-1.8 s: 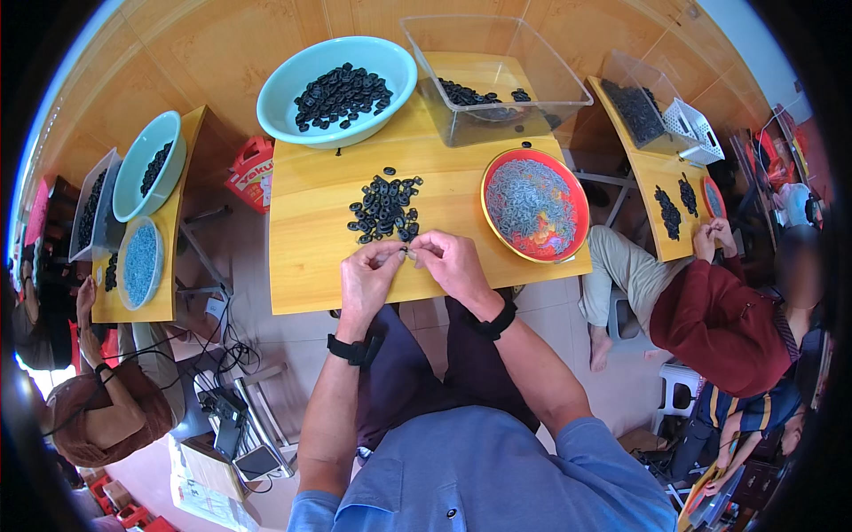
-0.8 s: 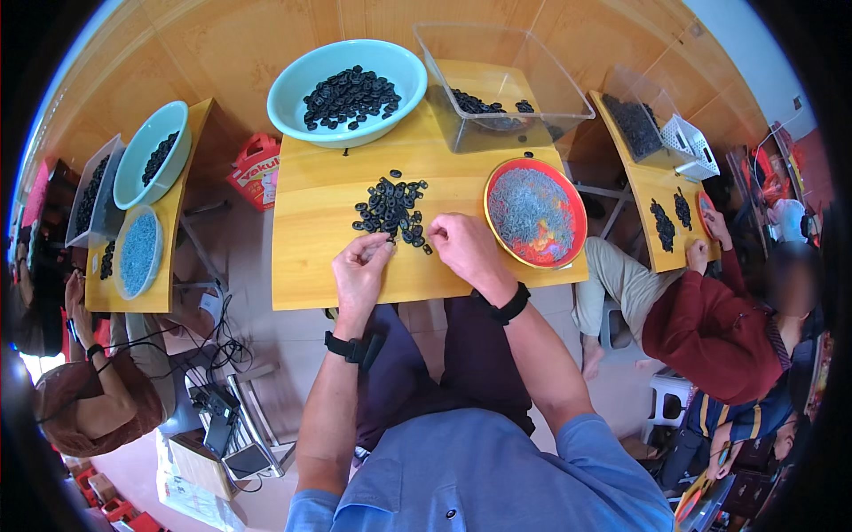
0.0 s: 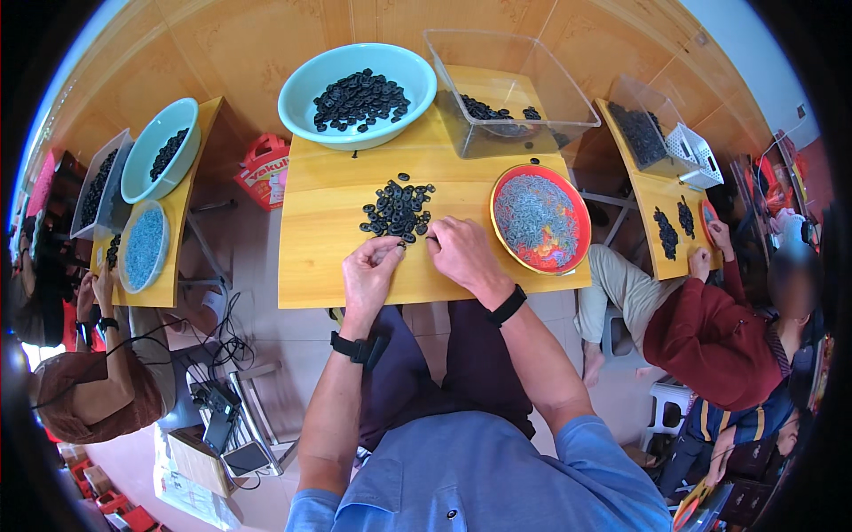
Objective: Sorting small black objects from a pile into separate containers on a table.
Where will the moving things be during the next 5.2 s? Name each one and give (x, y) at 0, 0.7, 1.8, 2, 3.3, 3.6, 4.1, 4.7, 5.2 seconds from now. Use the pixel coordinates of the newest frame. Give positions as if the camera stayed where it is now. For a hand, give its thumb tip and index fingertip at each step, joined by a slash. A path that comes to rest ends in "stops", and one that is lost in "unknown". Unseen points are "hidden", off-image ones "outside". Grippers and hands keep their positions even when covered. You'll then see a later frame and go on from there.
small black plastic plunger: (401, 243) (402, 245) (403, 245) (396, 241) (422, 255) (421, 254) (423, 254) (426, 259) (428, 266)
black oval plastic shell: hidden (436, 244) (445, 242) (432, 247) (429, 252) (427, 253) (427, 254) (429, 259) (430, 268)
left hand: (399, 250)/(397, 241) (401, 249)/(399, 241) (401, 251)/(399, 242) (399, 249)/(397, 239) (419, 254)/(416, 248) (419, 254)/(416, 248) (421, 254)/(417, 249) (429, 268)/(425, 253) (437, 276)/(430, 259)
right hand: (435, 239)/(437, 236) (446, 243)/(440, 237) (448, 244)/(449, 238) (439, 249)/(439, 245) (439, 252)/(430, 244) (436, 252)/(429, 246) (436, 250)/(432, 248) (437, 251)/(436, 249) (435, 259)/(438, 256)

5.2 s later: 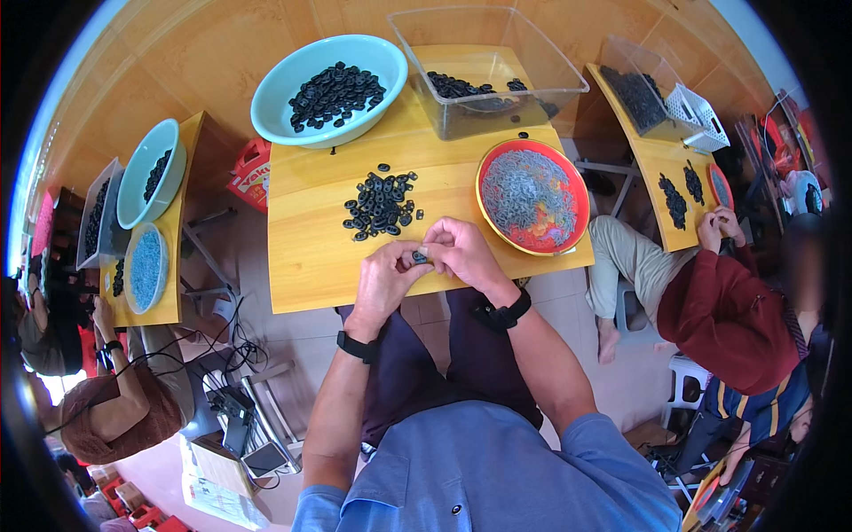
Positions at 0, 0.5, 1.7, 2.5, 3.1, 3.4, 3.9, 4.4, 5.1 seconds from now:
tiny metal spring: hidden hidden hidden hidden hidden hidden hidden (453, 239) (412, 243)
left hand: (428, 266)/(420, 249) (427, 266)/(421, 255) (396, 245)/(396, 238) (399, 250)/(400, 244) (398, 251)/(398, 242) (398, 254)/(398, 242) (396, 252)/(395, 239) (401, 248)/(400, 237) (401, 245)/(401, 239)
right hand: (425, 249)/(428, 245) (427, 253)/(431, 252) (418, 243)/(418, 241) (409, 247)/(409, 246) (455, 244)/(455, 238) (545, 233)/(544, 230) (536, 239)/(532, 239) (460, 238)/(459, 235) (420, 242)/(418, 237)

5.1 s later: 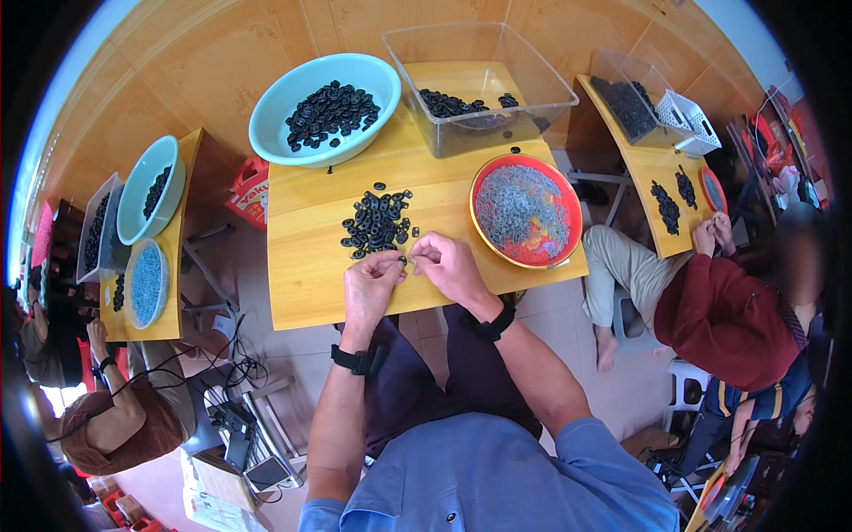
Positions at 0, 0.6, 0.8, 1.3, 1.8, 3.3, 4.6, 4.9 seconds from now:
left hand: (398, 262)/(399, 256) (399, 263)/(399, 256) (400, 262)/(400, 256) (399, 259)/(398, 254) (397, 257)/(397, 252) (381, 256)/(381, 247) (400, 262)/(397, 255) (400, 262)/(397, 256)

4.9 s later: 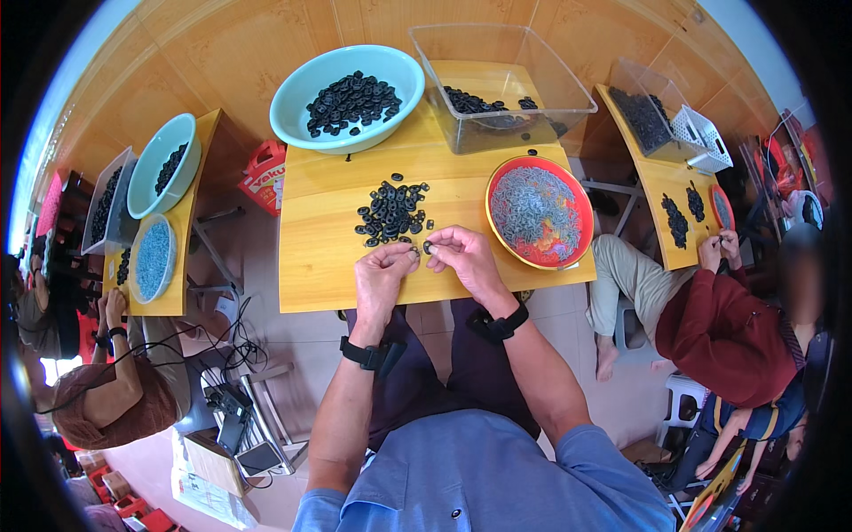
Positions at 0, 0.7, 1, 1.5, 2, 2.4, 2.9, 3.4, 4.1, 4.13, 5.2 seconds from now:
black oval plastic shell: (427, 247) (427, 247) (424, 249) (423, 248) (423, 248) (424, 251) (423, 262) (424, 265) (386, 101) (386, 101) hidden
small black plastic plunger: (430, 225) (430, 225) (430, 225) (430, 225) (430, 225) (430, 225) (430, 225) (430, 225) (430, 225) (430, 225) (417, 241)
left hand: (412, 254)/(410, 247) (414, 254)/(410, 247) (414, 252)/(411, 247) (415, 250)/(414, 247) (417, 250)/(415, 247) (420, 254)/(416, 249) (431, 273)/(425, 252) (432, 271)/(424, 259) (373, 227)/(386, 222) (371, 227)/(386, 223) (412, 246)/(411, 240)
right hand: (434, 248)/(429, 242) (436, 247)/(429, 242) (432, 249)/(426, 244) (432, 248)/(427, 244) (432, 246)/(426, 244) (430, 248)/(426, 244) (429, 256)/(431, 246) (430, 258)/(432, 252) (433, 124)/(427, 114) (430, 127)/(425, 118) (418, 246)/(421, 238)

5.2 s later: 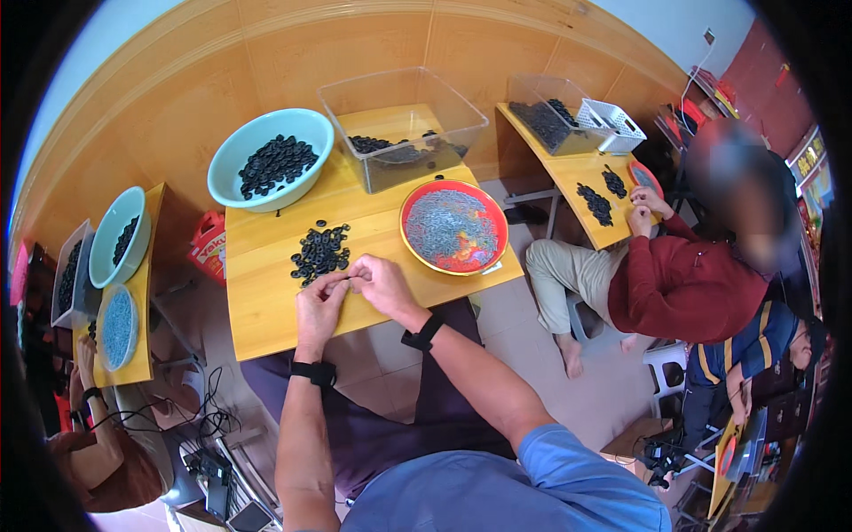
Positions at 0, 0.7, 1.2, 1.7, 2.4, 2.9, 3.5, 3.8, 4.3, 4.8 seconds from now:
right hand: (351, 281)/(352, 274) (351, 280)/(351, 274) (473, 244)/(471, 242) (458, 265)/(455, 260) (462, 251)/(461, 248) (475, 250)/(471, 249) (468, 251)/(468, 250) (470, 249)/(469, 246) (473, 244)/(470, 242) (469, 241)/(466, 242)

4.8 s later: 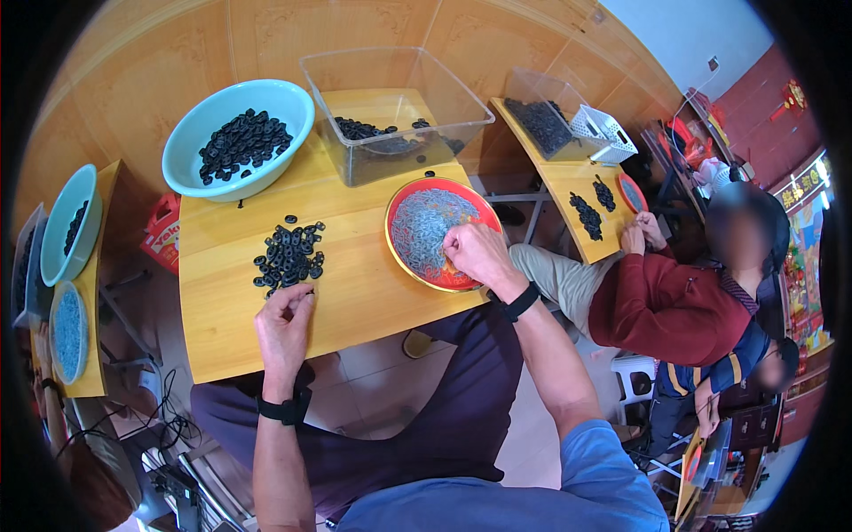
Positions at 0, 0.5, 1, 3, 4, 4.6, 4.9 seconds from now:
small black plastic plunger: (311, 291) (311, 292) (316, 297) (274, 282) (312, 292) stops
black oval plastic shell: hidden hidden hidden (307, 286) (336, 285) (329, 287) (323, 291)
left hand: (309, 298)/(307, 290) (309, 298)/(307, 290) (312, 303)/(312, 289) (276, 286)/(273, 278) (308, 294)/(307, 287) stops
right hand: (456, 249)/(452, 250) (455, 251)/(454, 252) (357, 301)/(354, 298) (329, 277)/(328, 274) (342, 287)/(337, 280) (337, 289)/(331, 283) (334, 290)/(330, 285)

